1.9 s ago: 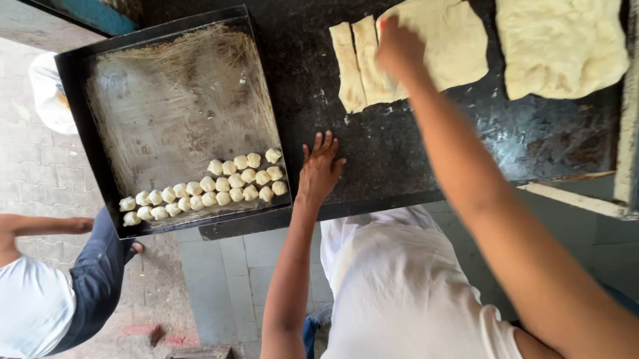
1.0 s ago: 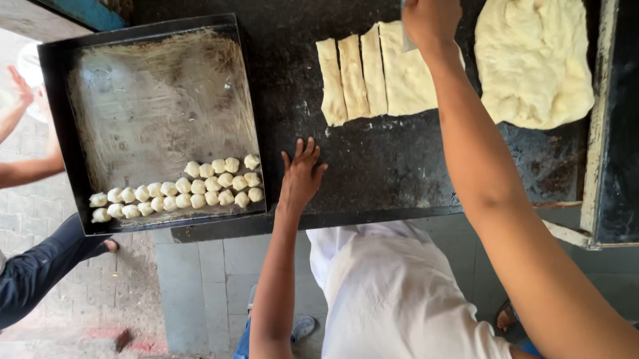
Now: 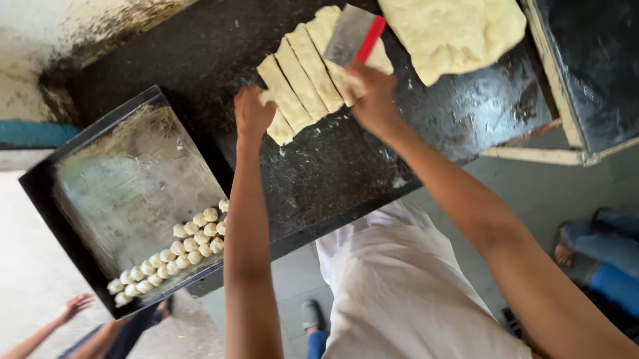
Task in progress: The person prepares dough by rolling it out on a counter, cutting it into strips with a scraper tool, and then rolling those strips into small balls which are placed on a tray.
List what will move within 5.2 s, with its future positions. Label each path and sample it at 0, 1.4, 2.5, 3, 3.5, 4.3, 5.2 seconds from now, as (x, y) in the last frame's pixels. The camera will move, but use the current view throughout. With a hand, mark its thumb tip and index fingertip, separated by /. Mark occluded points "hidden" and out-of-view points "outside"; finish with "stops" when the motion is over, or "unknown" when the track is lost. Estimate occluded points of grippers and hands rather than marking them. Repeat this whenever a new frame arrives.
metal dough scraper with red handle: (354, 38) (354, 38) hidden hidden (327, 107) (324, 104) (323, 89)
long dough strip: (275, 116) (340, 152) (295, 130) (310, 141) (317, 146) (326, 132) hidden
left hand: (272, 104)/(262, 89) (315, 147)/(308, 137) (327, 140)/(324, 137) (309, 152)/(297, 135) (304, 155)/(300, 142) (296, 141)/(290, 132) (277, 131)/(281, 119)
right hand: (345, 89)/(344, 70) (359, 165)/(398, 138) unknown

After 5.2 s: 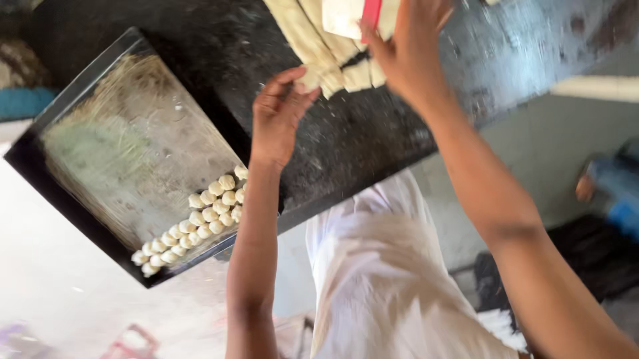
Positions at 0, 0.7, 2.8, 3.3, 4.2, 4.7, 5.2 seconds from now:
small dough piece: (310, 80) (259, 129) hidden hidden hidden hidden hidden
small dough piece: hidden hidden hidden (308, 66) (516, 28) (528, 16) (448, 68)
left hand: (303, 85)/(305, 69) (271, 138)/(256, 126) (304, 113)/(300, 106) (274, 61)/(271, 40) (422, 65)/(433, 51) (419, 59)/(418, 45) (394, 75)/(402, 59)
right hand: (367, 28)/outside (271, 123)/(264, 112) unknown

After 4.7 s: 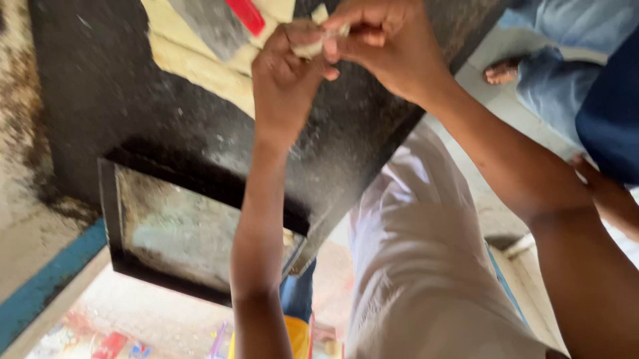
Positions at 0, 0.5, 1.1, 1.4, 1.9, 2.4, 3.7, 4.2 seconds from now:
small dough piece: (316, 40) (310, 102) (318, 182) (318, 195) (298, 238) (246, 357) outside outside
small dough piece: hidden hidden hidden hidden (310, 89) (310, 89) (257, 120) (242, 266)
left hand: (326, 43)/(316, 29) (317, 69)/(316, 45) (318, 112)/(325, 85) (321, 121)/(325, 93) (317, 148)/(310, 139) (273, 248)/(262, 227) (261, 231)/(232, 223) (256, 246)/(240, 235)

